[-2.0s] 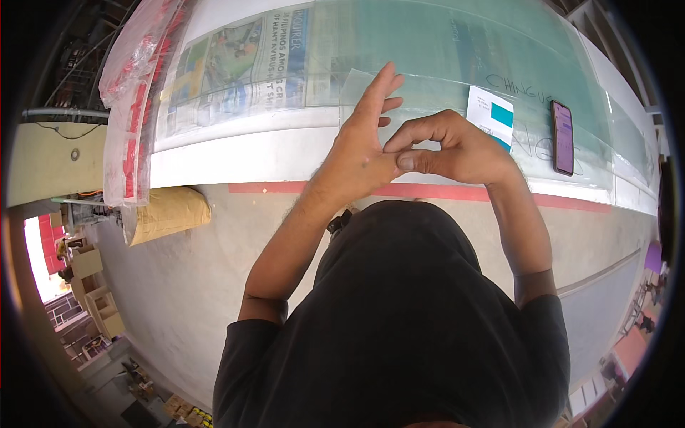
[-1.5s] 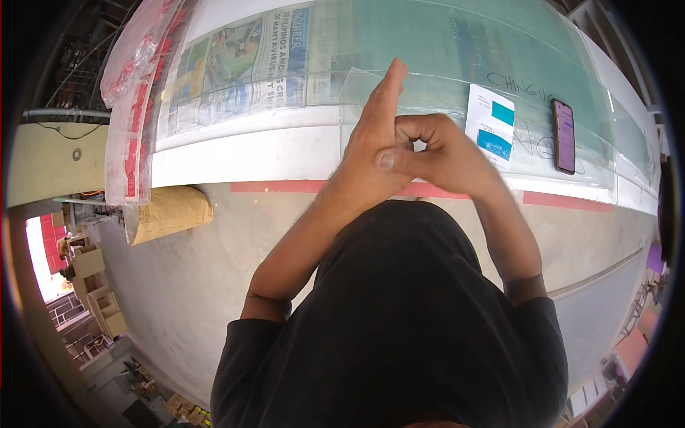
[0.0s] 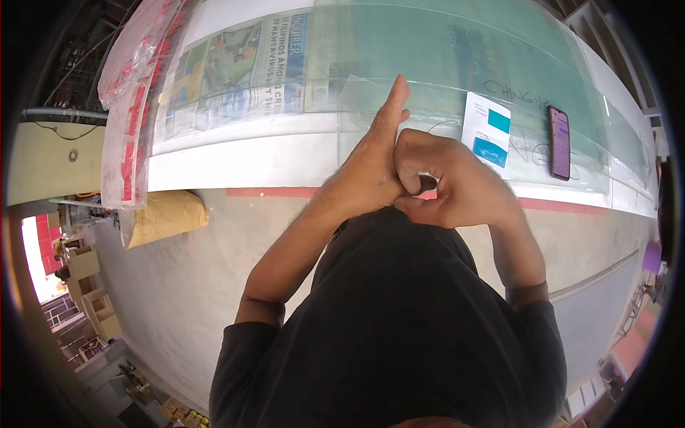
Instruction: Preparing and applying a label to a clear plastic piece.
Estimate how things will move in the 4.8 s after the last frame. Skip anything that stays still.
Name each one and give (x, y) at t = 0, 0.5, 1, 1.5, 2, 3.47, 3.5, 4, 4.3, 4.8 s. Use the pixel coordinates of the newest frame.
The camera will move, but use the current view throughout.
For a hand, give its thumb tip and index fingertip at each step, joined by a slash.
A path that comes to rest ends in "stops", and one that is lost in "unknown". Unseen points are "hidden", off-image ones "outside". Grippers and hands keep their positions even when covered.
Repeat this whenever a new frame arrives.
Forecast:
small unmarked clear plastic piece: (361, 91) (361, 91) (367, 95) (366, 98) (379, 104) (244, 123) (246, 120) (368, 77) (392, 78) (390, 81)
clear plastic piece marked 3mm: hidden (401, 146) (401, 146) (400, 154) (412, 152) (300, 150) (301, 148) (410, 144) (420, 147) (402, 154)
left hand: (426, 187)/(398, 79) (371, 144)/(354, 87) (363, 121)/(364, 80) (359, 117)/(358, 79) (373, 125)/(374, 85) (242, 145)/(240, 108) (243, 140)/(241, 104) (354, 93)/(371, 59) (376, 92)/(392, 62) (376, 97)/(388, 65)
right hand: (416, 202)/(413, 189) (472, 149)/(475, 136) (430, 165)/(431, 127) (418, 171)/(421, 147) (434, 168)/(440, 144) (328, 164)/(326, 139) (327, 163)/(326, 139) (428, 165)/(437, 140) (431, 170)/(436, 146) (419, 173)/(418, 148)

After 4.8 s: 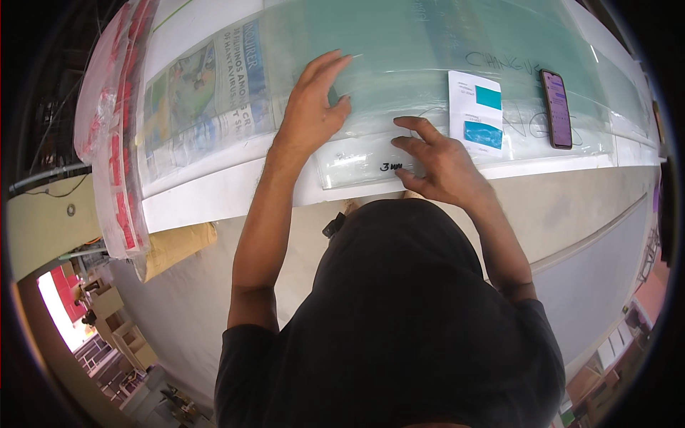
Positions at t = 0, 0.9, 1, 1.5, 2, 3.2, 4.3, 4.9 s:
white paper card with teal swatch: (475, 110) (475, 110) (475, 110) (475, 110) (475, 110) (468, 119) (470, 111) (434, 101)
turquoise label with white backing: (483, 134) (483, 134) (483, 134) (483, 134) (483, 134) (475, 140) (452, 128) (421, 122)
clear plastic piece marked 3mm: (385, 156) (384, 130) stops
left hand: (346, 98)/(351, 59) (344, 181)/(347, 163) (342, 188)/(345, 173) (385, 185)/(390, 154) (438, 170)/(429, 117) (449, 221)/(455, 197) (407, 140)/(414, 117) (381, 98)/(410, 98)
right hand: (408, 171)/(402, 144) (405, 142)/(404, 111) (427, 131)/(433, 98) (476, 150)/(499, 124) (483, 154)/(503, 121) (476, 122)/(481, 77) (482, 114)/(483, 87) (473, 128)/(489, 104)

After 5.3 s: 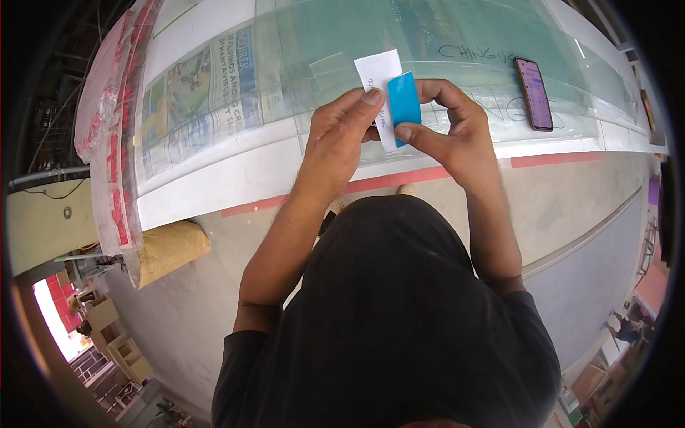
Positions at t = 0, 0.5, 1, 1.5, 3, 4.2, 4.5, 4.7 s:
white paper card with teal swatch: (380, 91) (397, 69) (404, 56) (407, 64) (448, 71) (430, 86) stops
turquoise label with white backing: (404, 107) (417, 149) (410, 149) (421, 146) (508, 130) (452, 98) (433, 100) (423, 98)
left hand: (372, 88)/(394, 96) (353, 70)/(377, 79) (347, 64)/(377, 70) (384, 86)/(396, 93) (421, 72)/(427, 63) (420, 109)/(413, 109) (407, 108)/(399, 114) (395, 114)/(389, 122)
right hand: (401, 127)/(406, 96) (427, 142)/(418, 132) (422, 134)/(406, 118) (427, 132)/(416, 114) (479, 143)/(483, 130) (446, 123)/(449, 113) (430, 116)/(435, 118) (427, 106)/(428, 116)

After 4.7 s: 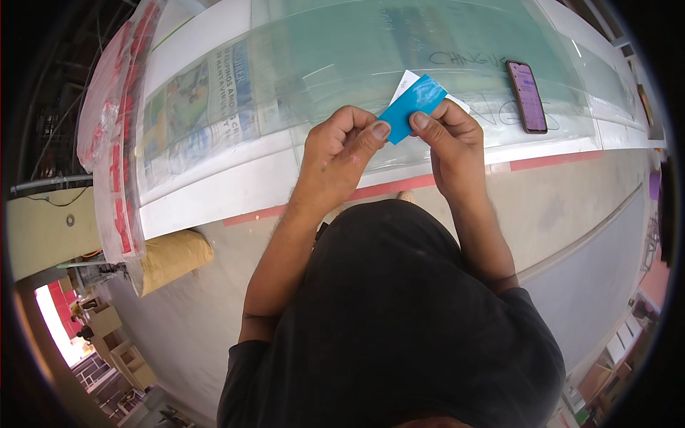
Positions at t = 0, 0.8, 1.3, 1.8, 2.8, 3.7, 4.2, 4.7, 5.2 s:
turquoise label with white backing: (411, 108) (388, 126) (340, 125) (339, 125) (326, 105) (362, 106) (358, 120) (362, 117) (367, 120)
left hand: (384, 125)/(379, 132) (313, 130)/(314, 124) (312, 122)/(321, 125) (296, 121)/(314, 125) (337, 126)/(349, 125) (338, 125)/(336, 133) (321, 120)/(327, 130) (331, 134)/(338, 139) (328, 134)/(338, 137)
right hand: (414, 116)/(416, 125) (399, 130)/(394, 119) (369, 145)/(368, 131) (379, 126)/(375, 127) (389, 136)/(387, 121) (367, 158)/(369, 150) (378, 124)/(372, 119) (384, 122)/(378, 121) (402, 128)/(391, 134)

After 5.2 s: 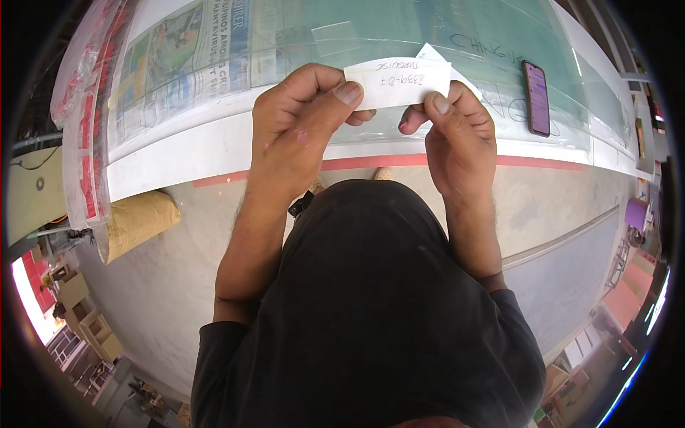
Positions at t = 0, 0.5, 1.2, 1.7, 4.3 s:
turquoise label with white backing: (397, 81) (412, 92) (423, 142) (415, 114) (361, 99)
left hand: (348, 88)/(357, 94) (355, 98)/(367, 99) (379, 112)/(377, 118) (394, 132)/(392, 130) (319, 88)/(325, 88)
right hand: (436, 99)/(421, 103) (467, 112)/(444, 116) (474, 123)/(460, 105) (426, 99)/(422, 94) (407, 107)/(391, 118)

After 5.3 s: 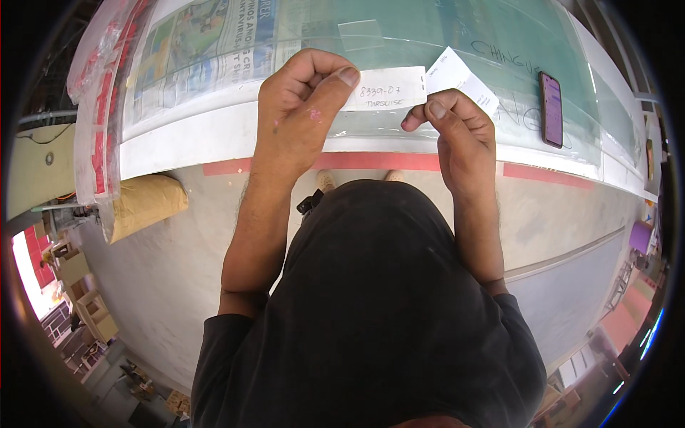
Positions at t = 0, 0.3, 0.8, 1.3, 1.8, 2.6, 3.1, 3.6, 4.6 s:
turquoise label with white backing: (385, 89) (386, 86) (385, 89) (384, 90) (384, 92) (340, 103) (330, 117) (343, 138) (335, 126)

